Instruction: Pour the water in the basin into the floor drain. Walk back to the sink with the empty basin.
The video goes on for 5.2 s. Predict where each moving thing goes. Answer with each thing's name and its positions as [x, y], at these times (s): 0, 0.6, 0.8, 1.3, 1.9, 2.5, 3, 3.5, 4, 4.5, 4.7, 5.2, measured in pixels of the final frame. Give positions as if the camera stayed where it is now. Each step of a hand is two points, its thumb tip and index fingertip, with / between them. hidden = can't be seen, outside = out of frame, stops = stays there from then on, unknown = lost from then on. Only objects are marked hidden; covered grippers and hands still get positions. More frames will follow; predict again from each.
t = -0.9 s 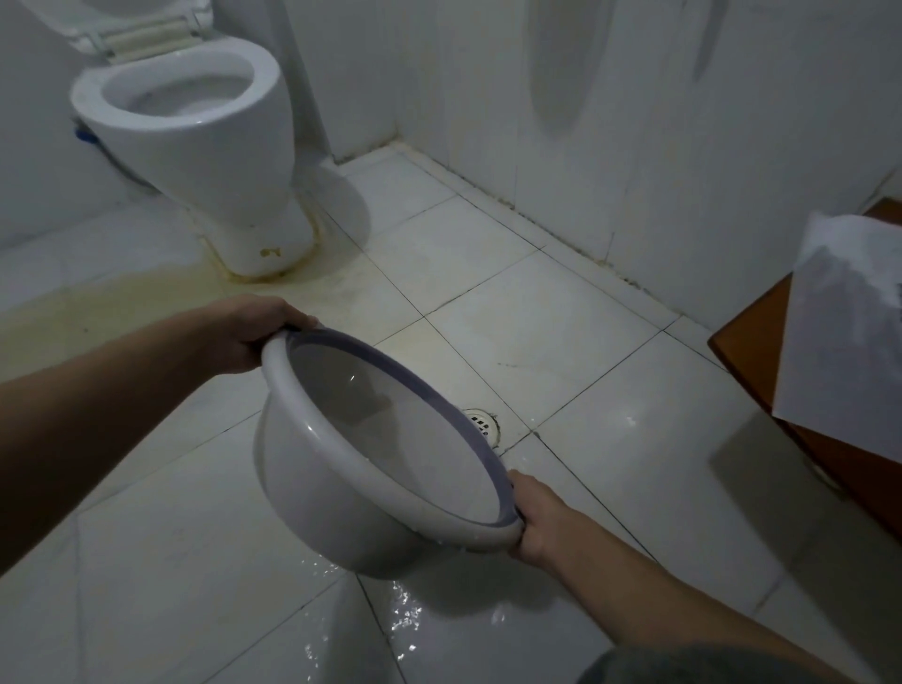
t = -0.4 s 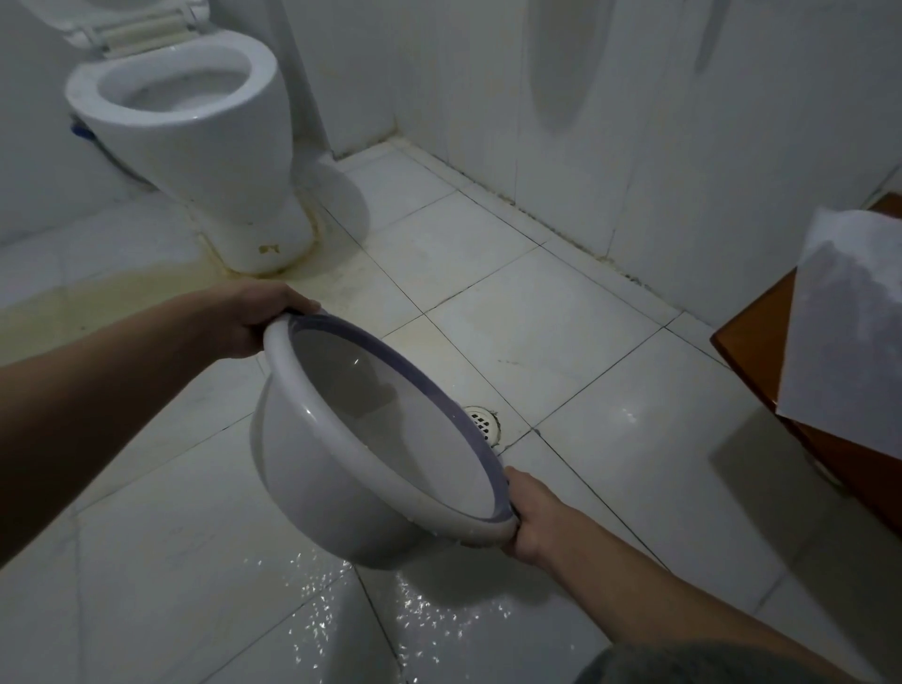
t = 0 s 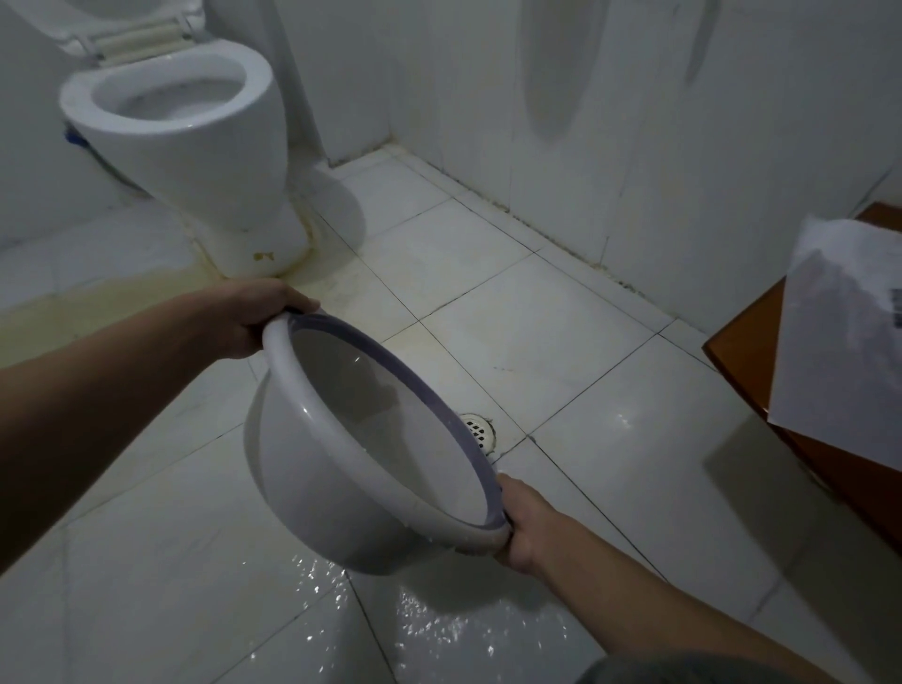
white plastic basin with purple rim: [378, 441] [379, 434] [381, 431] [381, 423] [383, 415] [386, 408] [387, 401] [389, 400] [391, 423] [387, 445] [387, 442] [386, 427]
left hand: [318, 310]/[329, 319] [329, 301]/[337, 314] [334, 298]/[338, 308] [349, 287]/[349, 296] [366, 270]/[368, 280] [402, 257]/[393, 262] [416, 245]/[401, 249] [399, 244]/[390, 248] [340, 300]/[333, 313] [277, 366]/[281, 402] [223, 388]/[262, 420] [214, 374]/[264, 407]
right hand: [493, 479]/[456, 500] [491, 475]/[455, 501] [491, 480]/[461, 501] [481, 483]/[451, 499] [472, 483]/[449, 498] [461, 476]/[445, 502] [458, 483]/[451, 507] [469, 467]/[448, 485] [503, 448]/[475, 473] [523, 379]/[509, 412] [519, 349]/[503, 389] [516, 327]/[500, 367]

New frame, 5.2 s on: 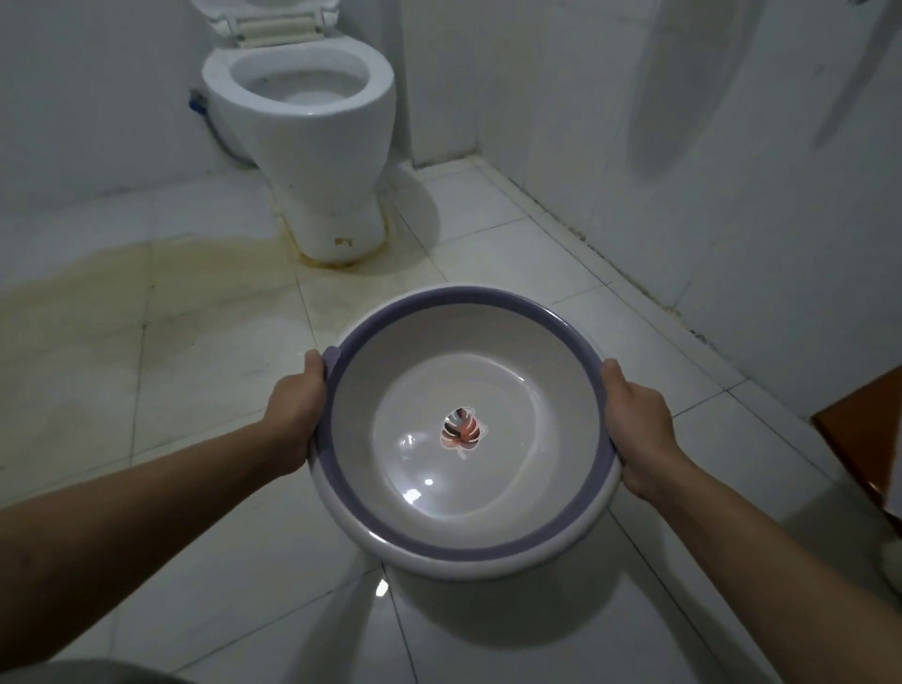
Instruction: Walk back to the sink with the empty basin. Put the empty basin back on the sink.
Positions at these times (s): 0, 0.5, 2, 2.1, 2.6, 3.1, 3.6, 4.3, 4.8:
white plastic basin with purple rim: [464, 430] [470, 348] hidden hidden hidden hidden hidden hidden hidden
left hand: [314, 347]/[349, 387] [323, 245]/[342, 289] unknown
right hand: [610, 359]/[583, 395] [632, 275]/[604, 312] unknown

